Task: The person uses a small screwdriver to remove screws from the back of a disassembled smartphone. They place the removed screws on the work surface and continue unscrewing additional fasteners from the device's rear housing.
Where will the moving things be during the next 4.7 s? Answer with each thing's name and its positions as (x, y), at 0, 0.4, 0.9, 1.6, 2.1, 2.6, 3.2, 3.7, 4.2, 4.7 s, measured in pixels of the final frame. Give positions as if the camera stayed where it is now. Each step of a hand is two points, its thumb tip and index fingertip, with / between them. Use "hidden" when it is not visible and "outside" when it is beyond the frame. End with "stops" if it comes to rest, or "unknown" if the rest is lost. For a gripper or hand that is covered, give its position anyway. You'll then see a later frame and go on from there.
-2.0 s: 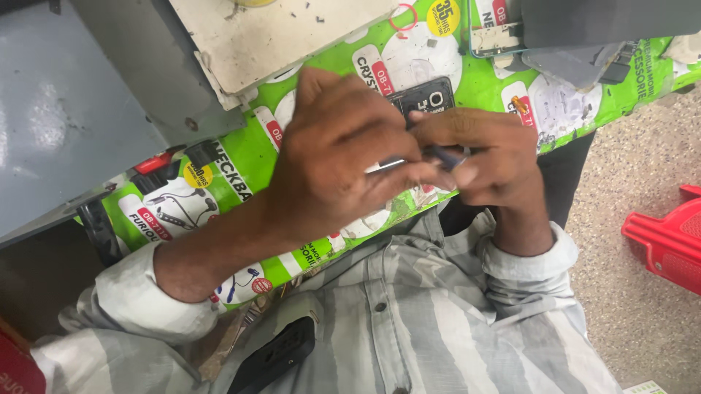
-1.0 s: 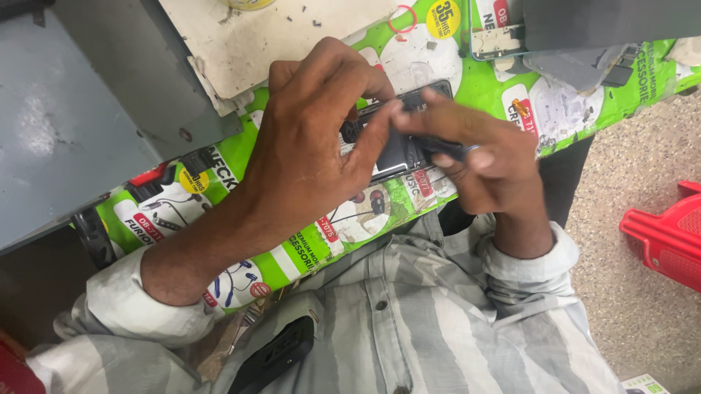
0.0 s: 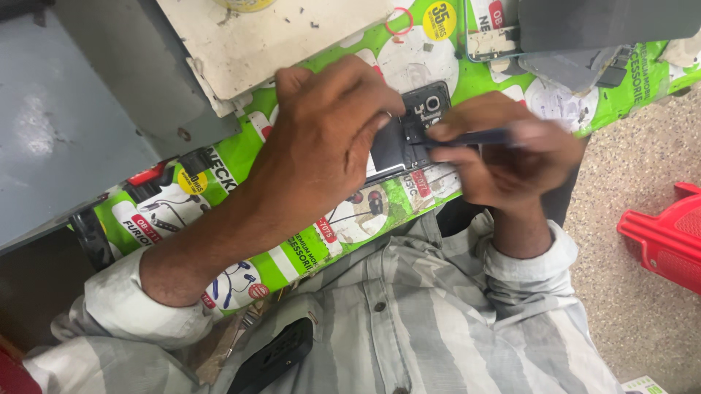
small blue screwdriver: (471, 138) (473, 129) (439, 158) (456, 149) (454, 152) (476, 128) (448, 147) (456, 152) (463, 156) (516, 120)
left hand: (382, 125)/(397, 116) (393, 169)/(400, 120) (392, 168)/(400, 125) (393, 167)/(401, 127) (393, 168)/(403, 128) (395, 169)/(404, 128) (393, 168)/(403, 130) (394, 169)/(401, 131) (395, 170)/(405, 128) (394, 155)/(404, 139)
right hand: (447, 143)/(522, 130) (444, 135)/(524, 109) (427, 170)/(454, 163) (435, 161)/(477, 142) (438, 152)/(486, 141) (446, 138)/(525, 111) (423, 162)/(475, 137) (429, 157)/(461, 142) (442, 156)/(500, 157) (479, 119)/(588, 105)

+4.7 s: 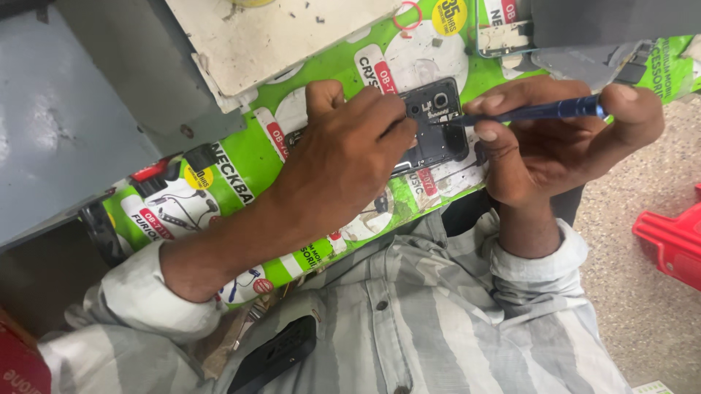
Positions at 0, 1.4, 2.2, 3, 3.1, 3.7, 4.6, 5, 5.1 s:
small blue screwdriver: (524, 114) (509, 149) (494, 148) (508, 137) (503, 148) (517, 142) (495, 146) (505, 138) (501, 137)
left hand: (398, 150)/(408, 134) (402, 140)/(410, 129) (288, 35)/outside (388, 95)/(405, 59) (399, 114)/(417, 73) (403, 98)/(400, 95) (306, 54)/outside (411, 163)/(424, 73) (408, 184)/(424, 66)
right hand: (485, 114)/(599, 98) (490, 141)/(532, 137) (470, 139)/(507, 148) (479, 147)/(526, 137) (484, 145)/(522, 138) (496, 143)/(539, 131) (458, 151)/(523, 146) (476, 152)/(533, 131) (476, 139)/(513, 125)

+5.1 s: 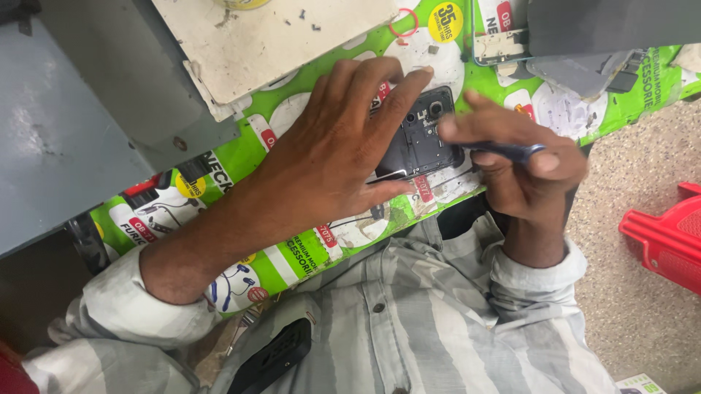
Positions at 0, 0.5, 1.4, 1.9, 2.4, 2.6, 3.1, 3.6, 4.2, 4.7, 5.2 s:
small blue screwdriver: (496, 148) (503, 144) (539, 123) (575, 116) (531, 111) (525, 114) (504, 116) (480, 137) (495, 128) (495, 123) (510, 114)
left hand: (404, 192)/(420, 77) (399, 197)/(407, 86) (399, 197)/(421, 91) (400, 142)/(404, 131) (305, 71)/(328, 24) (299, 70)/(327, 18) (301, 81)/(332, 7) (329, 96)/(346, 30) (415, 178)/(423, 77) (407, 200)/(410, 83) (405, 199)/(401, 94)
right hand: (472, 149)/(509, 137) (463, 160)/(537, 148) (505, 124)/(619, 102) (526, 116)/(652, 109) (505, 108)/(607, 106) (491, 114)/(590, 109) (461, 120)/(549, 104) (458, 130)/(504, 126) (470, 131)/(530, 121) (482, 134)/(546, 122) (480, 123)/(557, 105)

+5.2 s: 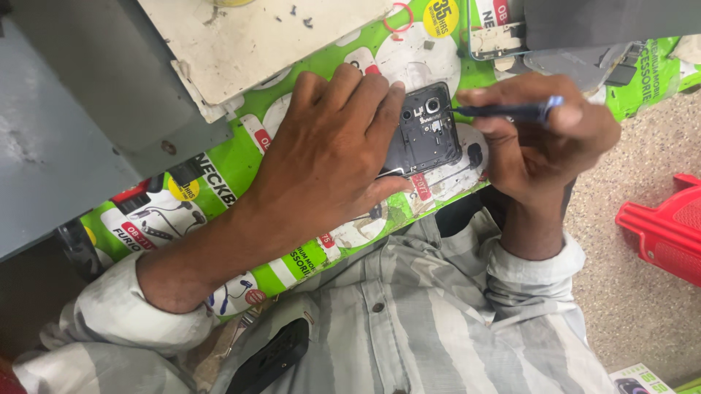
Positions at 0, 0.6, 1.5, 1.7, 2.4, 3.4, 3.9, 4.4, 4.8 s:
small blue screwdriver: (505, 111) (508, 103) (488, 113) (524, 111) (542, 105) (536, 127) (528, 134) (506, 167) (512, 165)
left hand: (400, 197)/(394, 91) (397, 197)/(387, 94) (398, 193)/(398, 95) (398, 193)/(399, 97) (398, 194)/(418, 121) (297, 49)/outside (400, 179)/(416, 49) (393, 185)/(394, 58) (389, 181)/(370, 65)
right hand: (474, 120)/(553, 102) (479, 117)/(562, 97) (463, 121)/(552, 104) (473, 115)/(585, 103) (494, 107)/(627, 89) (500, 126)/(611, 109) (496, 128)/(600, 119) (460, 169)/(542, 171) (479, 157)/(518, 158)

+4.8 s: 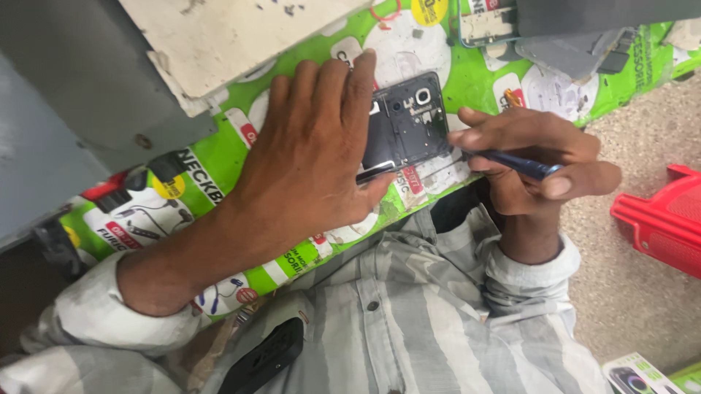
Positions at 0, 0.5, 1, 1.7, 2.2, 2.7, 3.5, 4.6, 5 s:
small blue screwdriver: (508, 160) (506, 134) (498, 117) (503, 128) (502, 127) (512, 127) (545, 122) (510, 138) (510, 130)
left hand: (383, 178)/(361, 58) (382, 179)/(352, 97) (392, 167)/(353, 86) (394, 167)/(356, 87) (391, 168)/(352, 88) (393, 171)/(354, 91) (391, 177)/(363, 69) stops
right hand: (474, 152)/(514, 153) (461, 140)/(540, 128) (467, 138)/(527, 118) (471, 142)/(541, 128) (480, 142)/(541, 130) (479, 135)/(540, 124) (518, 115)/(624, 124) (479, 135)/(558, 138) (483, 136)/(556, 130)

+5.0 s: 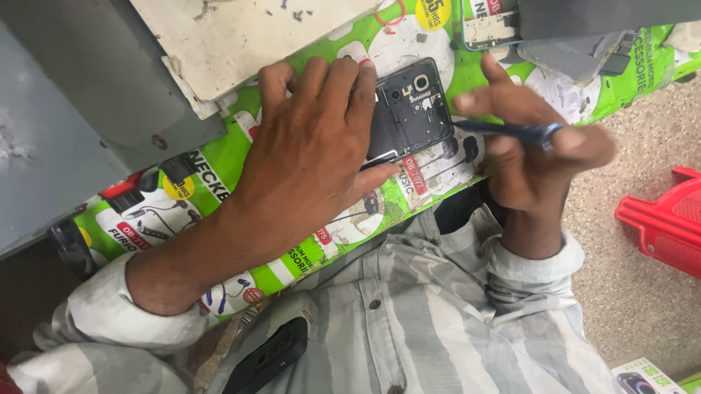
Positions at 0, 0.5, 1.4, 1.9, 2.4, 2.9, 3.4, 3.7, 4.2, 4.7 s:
small blue screwdriver: (506, 130) (558, 126) (519, 156) (533, 142) (506, 151) (486, 180) (484, 181) (481, 176) (472, 183) (482, 176)
left hand: (391, 178)/(364, 70) (397, 179)/(381, 81) (313, 52)/(311, 25) (376, 109)/(382, 44) (393, 188)/(398, 63) (388, 188)/(390, 69) (390, 187)/(390, 68) (421, 192)/(440, 118) (457, 171)/(448, 145) (458, 165)/(448, 155)
right hand: (481, 137)/(550, 129) (517, 125)/(654, 126) (505, 154)/(598, 162) (510, 143)/(615, 128) (487, 151)/(572, 141) (442, 175)/(502, 195) (468, 211)/(483, 212) (442, 190)/(493, 213) (447, 180)/(485, 197) (448, 184)/(499, 194)

